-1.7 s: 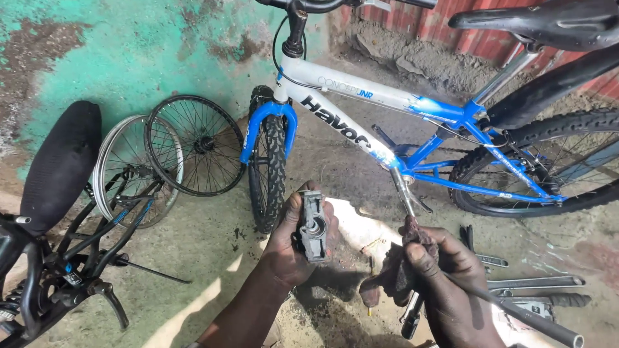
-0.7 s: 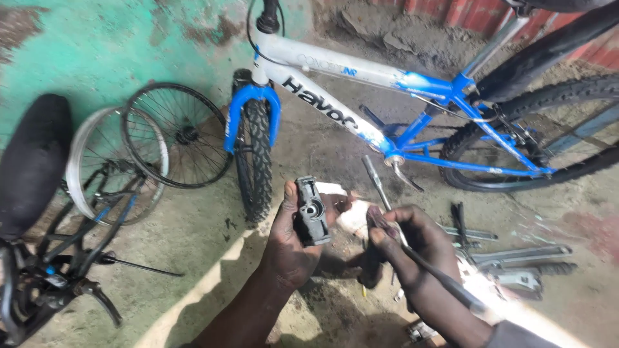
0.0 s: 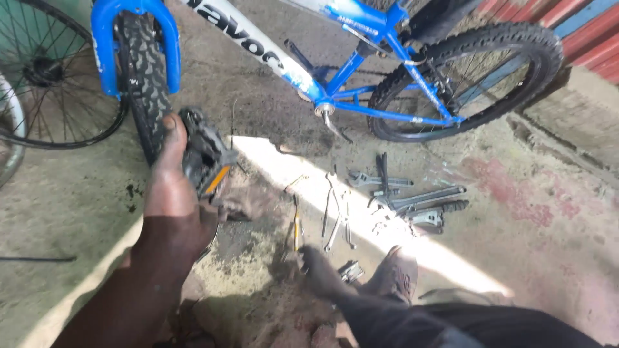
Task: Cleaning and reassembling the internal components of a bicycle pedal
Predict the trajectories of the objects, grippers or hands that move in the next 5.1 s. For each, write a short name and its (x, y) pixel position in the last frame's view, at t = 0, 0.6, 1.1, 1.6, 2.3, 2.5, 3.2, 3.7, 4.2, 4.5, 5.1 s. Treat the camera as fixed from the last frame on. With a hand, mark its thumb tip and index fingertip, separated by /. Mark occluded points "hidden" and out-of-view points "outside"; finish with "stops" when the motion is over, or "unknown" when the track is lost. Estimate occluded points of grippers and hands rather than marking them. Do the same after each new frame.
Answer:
black bicycle pedal with orange reflector: (206, 157) (213, 177) (219, 235) (239, 165) (283, 202) (267, 190) (235, 157) (234, 161) (229, 156) (230, 162) (215, 166)
dirty dark rag: (244, 198) (218, 233) (252, 244) (284, 256) stops
Y-shaped socket wrench: (288, 256) (278, 286) stops
black folding multi-tool: (350, 272) hidden hidden hidden (317, 194) (312, 182) (293, 200) (293, 199) (296, 198) (297, 205) (301, 214)
left hand: (159, 111)/(203, 124) (158, 136)/(189, 169) (186, 201)/(215, 225) (211, 125)/(232, 125) (309, 160)/(314, 161) (276, 130)/(288, 140) (172, 87)/(221, 121) (173, 96)/(227, 131) (166, 95)/(224, 130) (158, 92)/(228, 137) (133, 91)/(211, 139)
right hand: (296, 268)/(299, 248) (319, 251)/(324, 248) (295, 305)/(303, 306) (314, 289)/(297, 281) (307, 170)/(316, 199) (293, 194)/(298, 170) (260, 220)/(285, 178) (261, 214)/(284, 177) (271, 217)/(291, 182) (285, 227)/(289, 203) (277, 234)/(275, 202)

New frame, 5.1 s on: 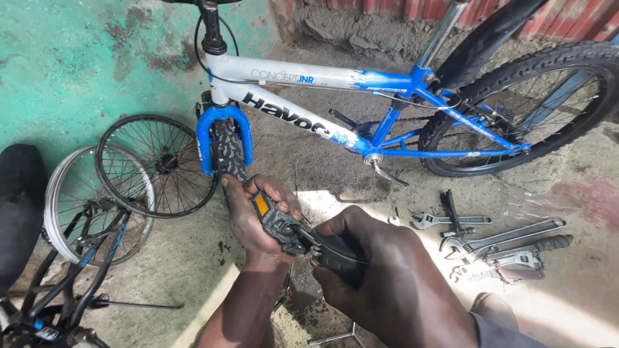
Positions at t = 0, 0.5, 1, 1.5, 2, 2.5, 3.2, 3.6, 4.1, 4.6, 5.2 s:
black bicycle pedal with orange reflector: (279, 223) (279, 231) (285, 230) (292, 223) (288, 216) (284, 219) (286, 219) (282, 228) (285, 226) (293, 223) (299, 225)
black folding multi-tool: (338, 256) (328, 262) (326, 251) (327, 254) (345, 236) (343, 228) (325, 241) (323, 253) (337, 256) (327, 255) (338, 247)
left hand: (224, 179)/(274, 204) (231, 183)/(276, 208) (236, 192)/(280, 209) (245, 191)/(293, 205) (246, 187)/(272, 195) (244, 188)/(278, 191) (248, 185)/(284, 201) (251, 184)/(286, 207) (240, 175)/(283, 203) (259, 183)/(294, 202) (265, 179)/(293, 200)
right hand: (325, 274)/(321, 249) (307, 276)/(317, 252) (309, 252)/(320, 242) (309, 273)/(313, 245) (323, 263)/(331, 221) (331, 234)/(332, 224) (315, 264)/(324, 228) (315, 278)/(314, 246) (335, 275)/(318, 240) (324, 280)/(327, 248) (333, 267)/(335, 240)

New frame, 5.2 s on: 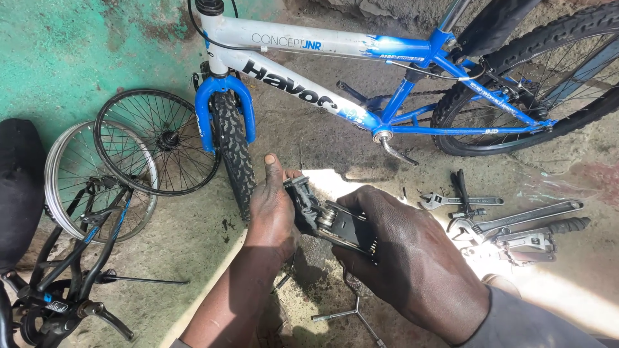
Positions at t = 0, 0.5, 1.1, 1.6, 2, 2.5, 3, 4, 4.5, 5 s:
black bicycle pedal with orange reflector: (304, 204) (305, 216) (299, 210) (302, 209) (298, 203) (307, 163) (306, 173) (269, 155) (193, 128) (295, 212)
dirty dark rag: (354, 283) (354, 283) (354, 283) (354, 283) (354, 283) (354, 283) (354, 283) (354, 283) (243, 252) outside
black folding multi-tool: (346, 229) (340, 236) (356, 230) (349, 231) (360, 220) (389, 175) (370, 196) (364, 286) (362, 319) hidden
left hand: (268, 155)/(298, 178) (284, 159)/(310, 190) (264, 152)/(299, 182) (268, 152)/(298, 183) (261, 154)/(296, 173) (312, 174)/(287, 145) (320, 183)/(309, 146) (265, 148)/(273, 144) (175, 119)/(197, 111) (269, 192)/(324, 181)
right hand: (340, 251)/(343, 222) (337, 248)/(332, 233) (352, 246)/(336, 213) (350, 248)/(332, 213) (346, 238)/(342, 206) (381, 182)/(382, 169) (359, 212)/(363, 184) (363, 275)/(361, 286) (316, 230)/(324, 231) (347, 202)/(347, 185)

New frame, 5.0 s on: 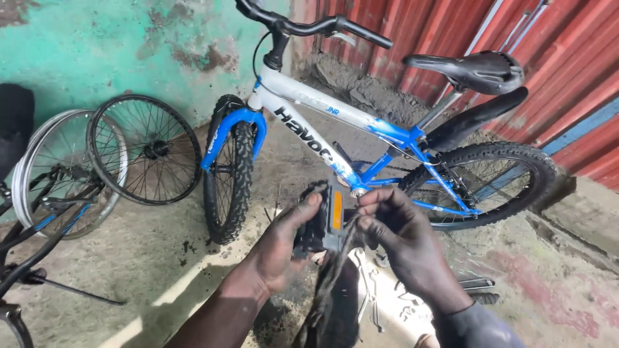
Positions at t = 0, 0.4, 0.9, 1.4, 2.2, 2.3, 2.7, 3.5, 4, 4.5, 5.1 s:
black bicycle pedal with orange reflector: (322, 218) (337, 232) (337, 230) (325, 212) (323, 199) (327, 202) (318, 205) (320, 213) (317, 223) (310, 214) (297, 204)
dirty dark rag: (331, 280) (393, 268) (415, 241) (420, 229) (448, 214) (460, 214) (458, 194) (442, 212) (486, 169) (534, 168) (486, 203)
left hand: (315, 196)/(342, 202) (336, 213)/(348, 220) (328, 207)/(347, 216) (311, 185)/(330, 197) (320, 179)/(304, 184) (324, 183)/(308, 183) (321, 186)/(286, 187) (316, 191)/(290, 201) (297, 170)/(315, 200) (295, 183)/(300, 202) (275, 172)/(285, 185)
right hand: (360, 219)/(362, 207) (370, 224)/(367, 220) (370, 215)/(372, 213) (367, 248)/(369, 250) (350, 221)/(356, 224) (350, 221)/(354, 220) (339, 224)/(337, 226) (337, 230)/(337, 230) (346, 232)/(347, 231) (322, 234)/(323, 239) (355, 223)/(351, 222)

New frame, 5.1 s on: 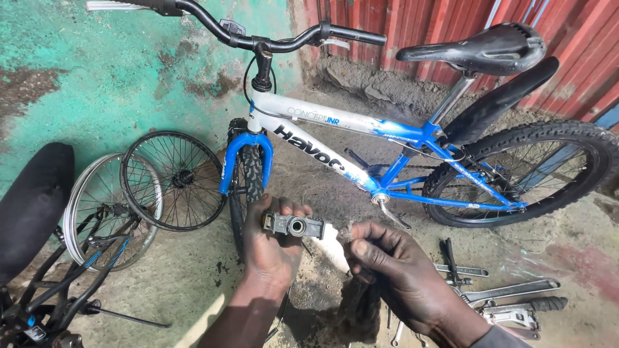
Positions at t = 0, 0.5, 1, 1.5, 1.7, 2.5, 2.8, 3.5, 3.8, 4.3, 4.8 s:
black bicycle pedal with orange reflector: (294, 226) (315, 226) (327, 234) (332, 240) (328, 231) (285, 220) (298, 221) (312, 232) (312, 239) stops
dirty dark rag: (361, 295) (374, 265) (369, 283) (367, 281) (373, 286) (335, 310) (346, 258) (340, 295) (330, 291) (350, 280) (337, 296)
left hand: (268, 196)/(279, 208) (291, 197)/(294, 197) (307, 199)/(310, 205) (315, 211)/(304, 225) (306, 206)/(303, 229) (257, 194)/(263, 201) (265, 192)/(274, 200) (289, 180)/(285, 217) (297, 184)/(284, 219) (305, 190)/(294, 221) (293, 183)/(299, 210)
right hand: (355, 243)/(352, 241) (356, 234)/(367, 220) (346, 237)/(348, 241) (349, 241)/(357, 243) (345, 236)/(355, 246) (336, 243)/(332, 246) (333, 237)/(333, 230) (341, 246)/(329, 236) (334, 251)/(328, 242) (333, 253)/(330, 253) (336, 256)/(326, 239)

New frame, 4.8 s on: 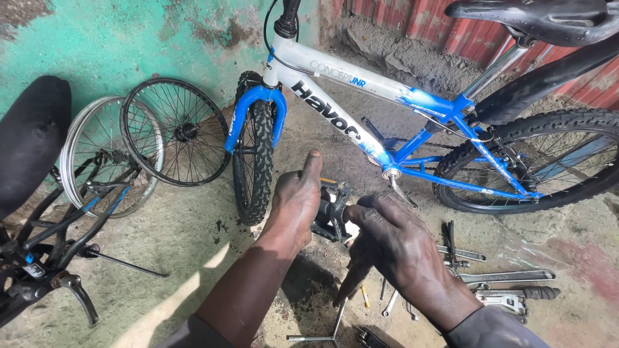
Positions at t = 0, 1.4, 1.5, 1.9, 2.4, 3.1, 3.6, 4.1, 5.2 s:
black bicycle pedal with orange reflector: (332, 212) (330, 205) (331, 203) (334, 210) (315, 187) (321, 191) (338, 207) (366, 232) (342, 232)
dirty dark rag: (354, 274) (359, 239) (360, 237) (347, 300) (363, 276) (382, 261) (387, 250) (402, 238) (378, 237)
left hand: (315, 149)/(316, 180) (310, 157)/(321, 175) (309, 155)/(323, 185) (307, 178)/(314, 194) (277, 150)/(303, 164) (300, 152)/(320, 181) (322, 166)/(342, 177) (387, 206)/(387, 196) (360, 185)/(354, 198)
right hand: (356, 232)/(347, 213) (365, 218)/(353, 213) (355, 215)/(347, 215) (350, 241)/(352, 237) (374, 229)/(370, 229) (383, 210)/(376, 198) (381, 201)/(382, 198) (392, 195)/(393, 197) (389, 197)/(378, 189)

